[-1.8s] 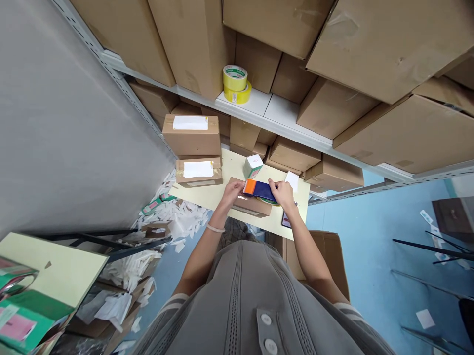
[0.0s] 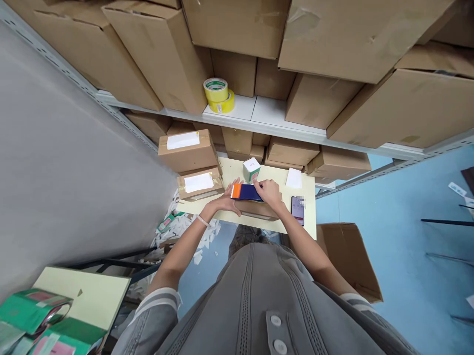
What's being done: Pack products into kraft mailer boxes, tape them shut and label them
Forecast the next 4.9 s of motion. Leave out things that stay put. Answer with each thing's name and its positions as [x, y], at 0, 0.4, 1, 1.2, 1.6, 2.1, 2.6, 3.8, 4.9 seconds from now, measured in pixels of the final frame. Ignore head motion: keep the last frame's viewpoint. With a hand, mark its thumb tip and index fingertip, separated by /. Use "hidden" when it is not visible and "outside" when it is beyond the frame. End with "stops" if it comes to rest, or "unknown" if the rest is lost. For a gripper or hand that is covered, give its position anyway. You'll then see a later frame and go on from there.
orange and blue tape dispenser: [247, 192] [253, 193] [304, 204] [302, 206] [300, 206] [305, 207] [300, 205] [313, 239] [251, 104]
right hand: [254, 181]/[258, 191] [257, 182]/[262, 191] [313, 194]/[317, 206] [310, 196]/[313, 207] [309, 195]/[312, 206] [313, 198]/[316, 210] [305, 193]/[308, 199] [318, 231]/[314, 234] [259, 93]/[261, 106]

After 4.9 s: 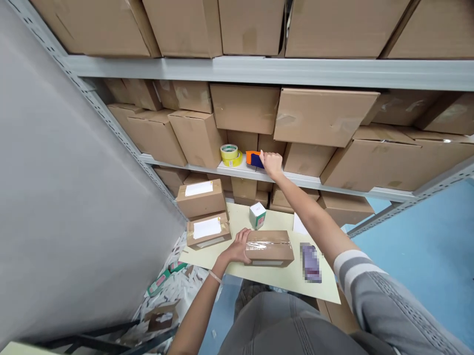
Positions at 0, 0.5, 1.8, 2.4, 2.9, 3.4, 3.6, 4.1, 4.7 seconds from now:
unlabeled kraft mailer box: [269, 248] [268, 245] [266, 244] [265, 246] [266, 242] [270, 251] [277, 239] [274, 232] [259, 248]
left hand: [250, 265]/[252, 230] [250, 263]/[251, 230] [247, 234]/[243, 235] [249, 236]/[245, 235] [250, 234]/[247, 235] [245, 232]/[251, 237] [240, 225]/[250, 231] [238, 222]/[248, 227] [240, 243]/[237, 246]
right hand: [261, 153]/[263, 161] [263, 160]/[265, 164] [287, 229]/[284, 234] [286, 228]/[286, 242] [282, 226]/[285, 241] [294, 234]/[293, 242] [317, 235]/[305, 242] [313, 239]/[304, 245] [284, 245]/[285, 255]

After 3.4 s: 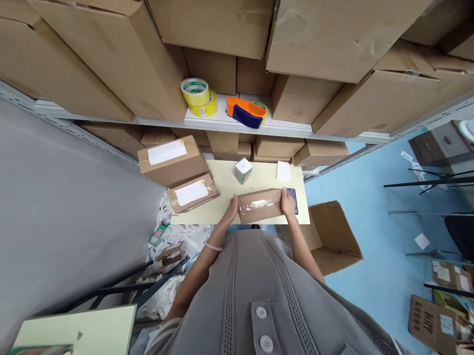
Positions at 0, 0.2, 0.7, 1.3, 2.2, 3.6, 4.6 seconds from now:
unlabeled kraft mailer box: [260, 205] [268, 196] [264, 190] [250, 204] [202, 225] outside outside
left hand: [235, 193]/[241, 194] [230, 190]/[240, 192] [226, 187]/[237, 188] [230, 203]/[227, 204] [186, 251]/[181, 244] outside outside
right hand: [282, 188]/[280, 193] [306, 188]/[292, 193] [301, 192]/[291, 196] [273, 199]/[274, 206] [227, 199]/[225, 204] outside outside

